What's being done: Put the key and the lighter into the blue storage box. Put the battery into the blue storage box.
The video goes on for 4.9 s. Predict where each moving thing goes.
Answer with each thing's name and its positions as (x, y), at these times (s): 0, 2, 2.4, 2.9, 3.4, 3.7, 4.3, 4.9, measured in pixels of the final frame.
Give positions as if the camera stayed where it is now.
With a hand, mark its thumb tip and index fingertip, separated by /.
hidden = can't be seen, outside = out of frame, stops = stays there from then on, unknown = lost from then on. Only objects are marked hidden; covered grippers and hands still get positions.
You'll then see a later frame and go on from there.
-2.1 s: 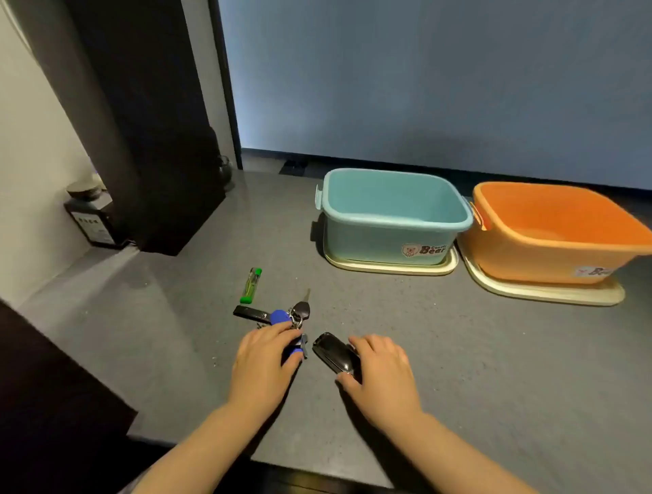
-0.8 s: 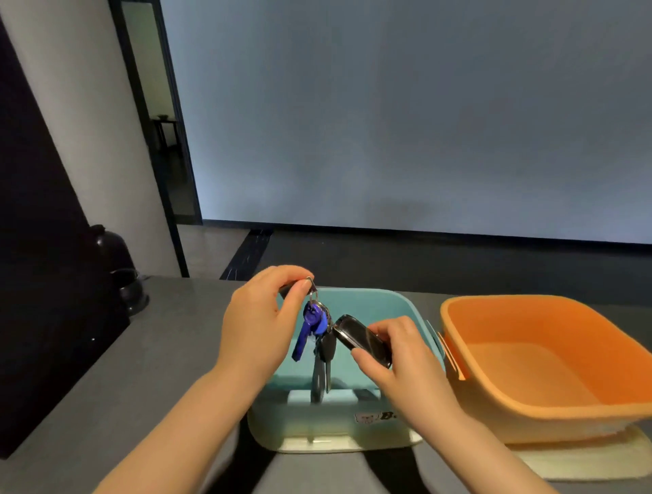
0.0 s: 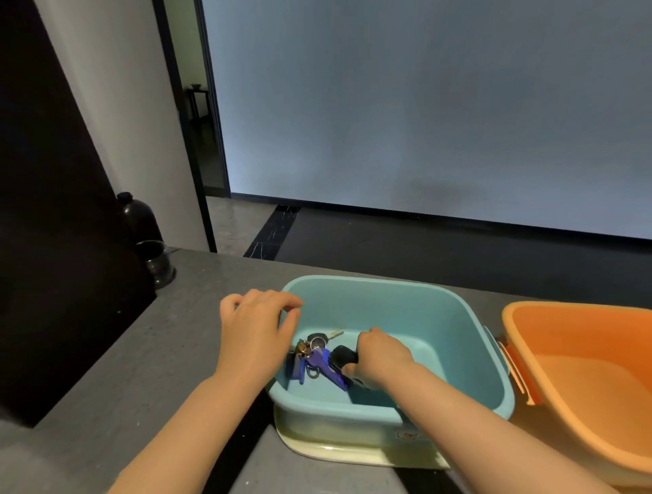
small white battery: hidden outside outside outside outside outside (369, 394) hidden
small white battery: hidden outside outside outside outside outside (436, 378) hidden
left hand: (296, 305)/(304, 303) outside outside outside outside outside (390, 395)/(373, 373) (560, 475)/(558, 451)

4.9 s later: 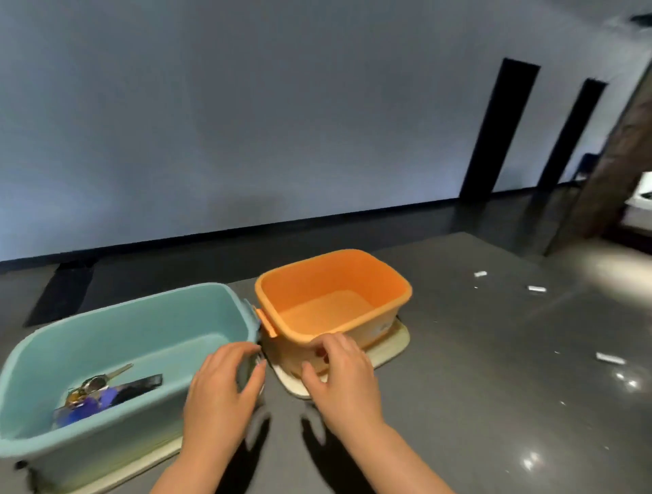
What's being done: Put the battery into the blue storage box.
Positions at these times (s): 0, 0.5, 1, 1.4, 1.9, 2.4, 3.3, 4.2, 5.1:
small white battery: outside outside outside outside (555, 424) (159, 440) hidden hidden hidden
small white battery: outside outside outside outside (641, 448) (247, 409) hidden hidden hidden
left hand: (265, 368)/(262, 355) (625, 448)/(618, 432) outside outside (566, 446)/(552, 413) (174, 458)/(160, 412) (228, 377)/(231, 363) outside outside
right hand: (304, 362)/(307, 350) outside outside outside (630, 457)/(630, 435) (238, 430)/(244, 397) (267, 369)/(275, 349) outside outside

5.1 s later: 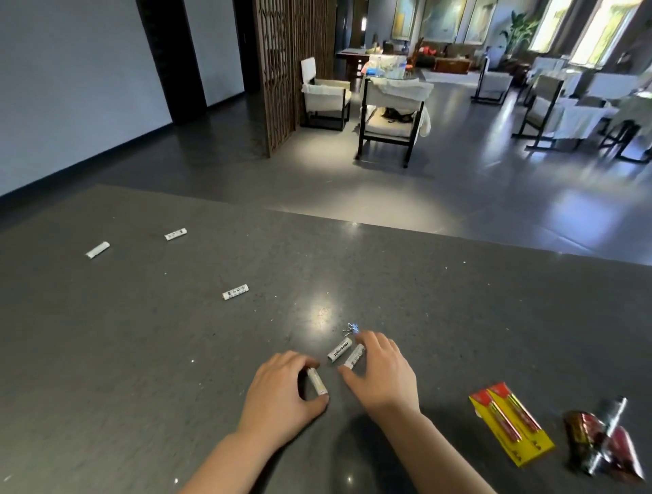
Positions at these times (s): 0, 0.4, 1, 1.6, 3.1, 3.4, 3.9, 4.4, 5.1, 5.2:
small white battery: (317, 382) (96, 488) hidden hidden hidden hidden hidden hidden hidden hidden
small white battery: (354, 356) (142, 457) hidden hidden hidden hidden hidden hidden hidden hidden
small white battery: (339, 349) (339, 349) (339, 349) (339, 349) (339, 349) (341, 353) (298, 347) (308, 342) outside outside
small white battery: (235, 292) (235, 292) (235, 292) (235, 292) (235, 292) (235, 292) (244, 287) (252, 323) outside hidden
left hand: (328, 394)/(321, 364) outside/(81, 477) unknown
right hand: (341, 362)/(352, 335) outside/(112, 450) unknown

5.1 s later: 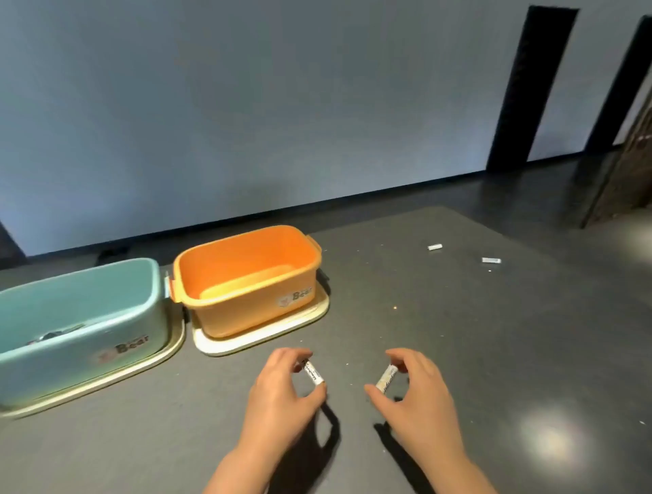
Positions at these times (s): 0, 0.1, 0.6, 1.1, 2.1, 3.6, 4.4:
small white battery: (386, 378) (327, 377) (80, 352) (58, 321) hidden hidden hidden
small white battery: (313, 373) (249, 380) outside hidden hidden hidden hidden
small blue and metal item: outside outside outside outside outside outside (202, 404)
left hand: (322, 388)/(317, 356) (261, 393)/(255, 362) (11, 385)/outside (26, 330)/(24, 313) outside (597, 410)/(604, 399) (105, 437)/(104, 411)
right hand: (367, 390)/(381, 356) (308, 392)/(320, 356) (63, 367)/(83, 333) (37, 325)/(64, 307) outside outside (199, 399)/(196, 402)

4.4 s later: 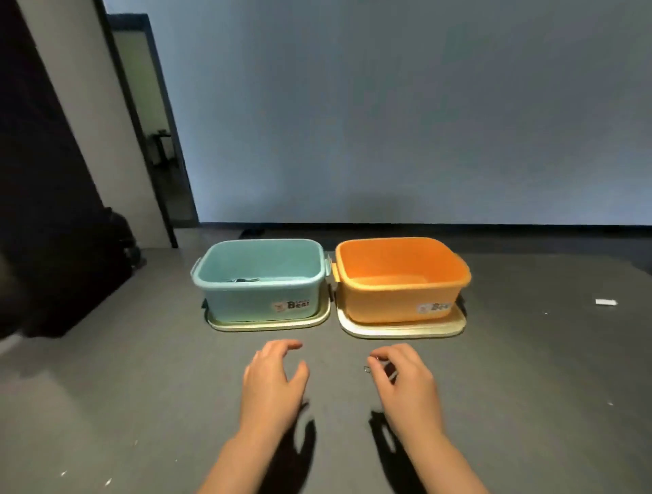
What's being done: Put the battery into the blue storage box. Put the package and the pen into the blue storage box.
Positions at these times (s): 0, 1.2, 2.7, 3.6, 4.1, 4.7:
left hand: (303, 362)/(304, 344) (299, 284)/(303, 273) unknown
right hand: (370, 362)/(368, 364) (336, 271)/(342, 270) unknown

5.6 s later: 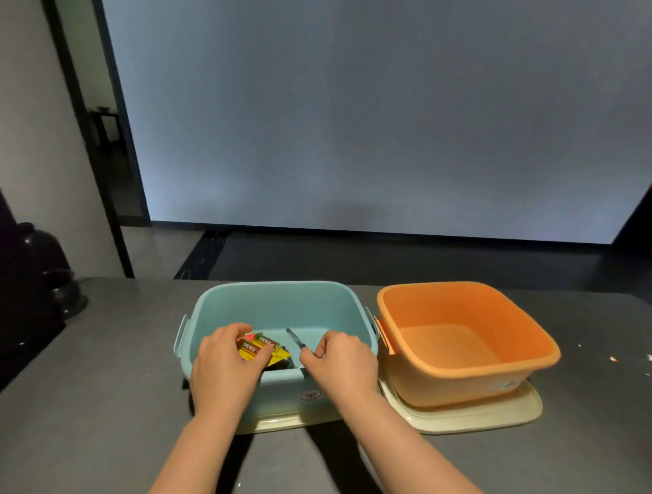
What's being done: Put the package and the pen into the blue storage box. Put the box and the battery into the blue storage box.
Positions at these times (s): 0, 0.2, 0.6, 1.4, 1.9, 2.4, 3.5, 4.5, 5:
orange and white box: hidden hidden hidden hidden hidden hidden outside (236, 326) (259, 320)
twin pack of large red batteries: hidden hidden hidden hidden hidden hidden hidden (334, 372) (294, 343)
left hand: (272, 344)/(253, 328) (281, 338)/(272, 323) (532, 421)/(540, 403) unknown
right hand: (305, 345)/(319, 357) (323, 342)/(336, 348) (575, 443)/(580, 454) unknown

